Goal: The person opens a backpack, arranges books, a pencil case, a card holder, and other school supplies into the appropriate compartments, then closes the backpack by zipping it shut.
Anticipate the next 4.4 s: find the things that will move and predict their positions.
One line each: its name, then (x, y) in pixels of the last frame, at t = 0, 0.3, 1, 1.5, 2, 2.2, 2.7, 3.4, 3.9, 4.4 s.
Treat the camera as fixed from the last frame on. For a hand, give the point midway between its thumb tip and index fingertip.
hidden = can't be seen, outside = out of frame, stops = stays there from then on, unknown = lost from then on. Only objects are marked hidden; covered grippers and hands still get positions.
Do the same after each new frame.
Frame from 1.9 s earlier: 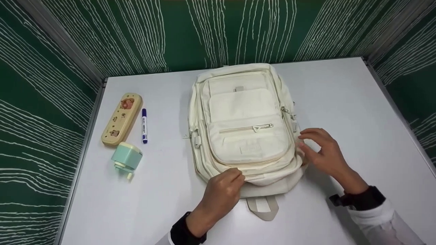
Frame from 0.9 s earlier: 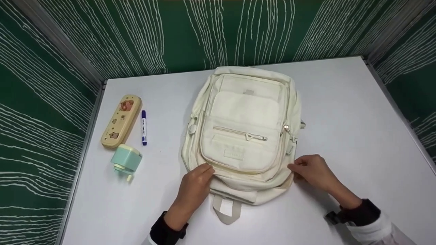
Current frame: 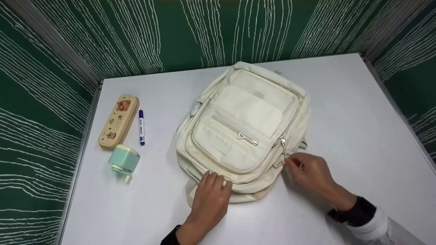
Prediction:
cream backpack: (243, 131) (244, 132) (245, 131) (248, 128) (254, 127) stops
left hand: (236, 185) (234, 186) (225, 176) (211, 163) (206, 144) (208, 143) (251, 187) (255, 181) (243, 185) (215, 179)
right hand: (294, 160) (311, 132) (313, 137) (313, 155) (306, 169) (303, 171) (304, 167) (307, 166) (304, 169) (304, 170)

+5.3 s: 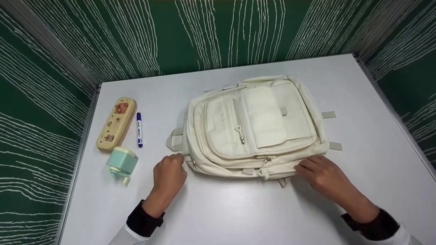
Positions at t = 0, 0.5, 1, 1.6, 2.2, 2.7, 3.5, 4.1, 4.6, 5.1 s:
left hand: (188, 165) (205, 186) (229, 195) (250, 198) (252, 195) (234, 186) (196, 157) (198, 169) (209, 185) (212, 185)
right hand: (307, 167) (317, 156) (326, 138) (327, 126) (270, 186) (275, 187) (292, 189) (307, 178) (317, 167) (301, 172)

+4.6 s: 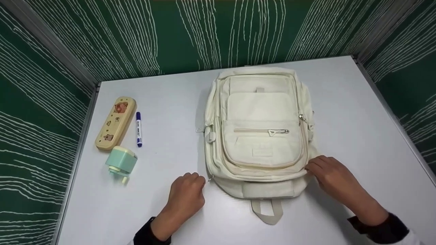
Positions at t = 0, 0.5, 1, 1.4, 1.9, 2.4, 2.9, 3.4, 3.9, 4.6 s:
cream backpack: (260, 132) (258, 132) (258, 132) (258, 132) (258, 132) (258, 133) (257, 133) (254, 134) (249, 137) (246, 135)
left hand: (208, 185) (212, 185) (208, 173) (201, 155) (201, 136) (212, 138) (257, 185) (248, 187) (232, 185) (214, 173)
right hand: (317, 167) (301, 173) (274, 184) (274, 185) (274, 186) (274, 187) (268, 186) (261, 188) (310, 131) (312, 130)

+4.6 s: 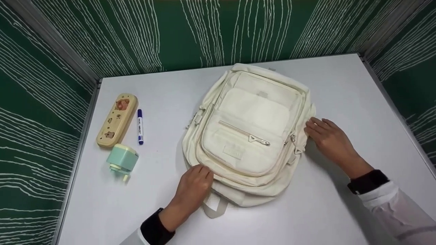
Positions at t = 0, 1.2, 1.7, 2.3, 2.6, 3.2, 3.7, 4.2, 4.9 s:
cream backpack: (249, 134) (254, 128) (254, 127) (254, 127) (254, 127) (254, 127) (253, 127) (255, 128) (255, 130)
left hand: (216, 172) (196, 129) (206, 119) (265, 167) (263, 168) (259, 168) (219, 170) (193, 154) (201, 169)
right hand: (317, 130) (302, 166) (294, 171) (293, 171) (294, 172) (293, 170) (295, 170) (296, 170) (305, 160)

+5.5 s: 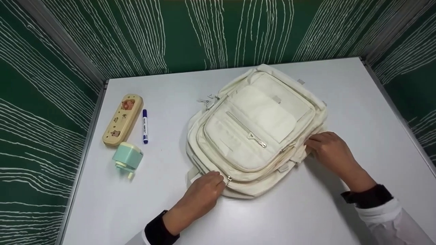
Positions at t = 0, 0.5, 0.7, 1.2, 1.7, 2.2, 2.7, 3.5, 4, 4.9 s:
left hand: (227, 184) (254, 195) (264, 197) (277, 197) (277, 195) (243, 181) (212, 164) (221, 185) (226, 184) (216, 166)
right hand: (317, 143) (318, 128) (318, 123) (317, 118) (289, 180) (294, 179) (294, 179) (299, 168) (293, 173) (268, 179)

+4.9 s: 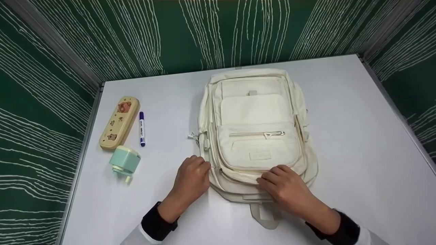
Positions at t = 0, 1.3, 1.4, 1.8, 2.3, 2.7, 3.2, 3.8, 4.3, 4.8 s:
mint green crank pencil sharpener: (125, 161) (125, 161) (125, 161) (125, 161) (126, 160) (133, 158) (209, 165) (239, 138) hidden hidden
left hand: (214, 168) (204, 127) (195, 128) (148, 140) (134, 152) (144, 152) (218, 163) (252, 136) (250, 137) (233, 150)
right hand: (267, 181) (272, 174) (273, 172) (275, 155) (278, 132) (276, 120) (274, 114) (276, 121) (276, 128) (276, 136)

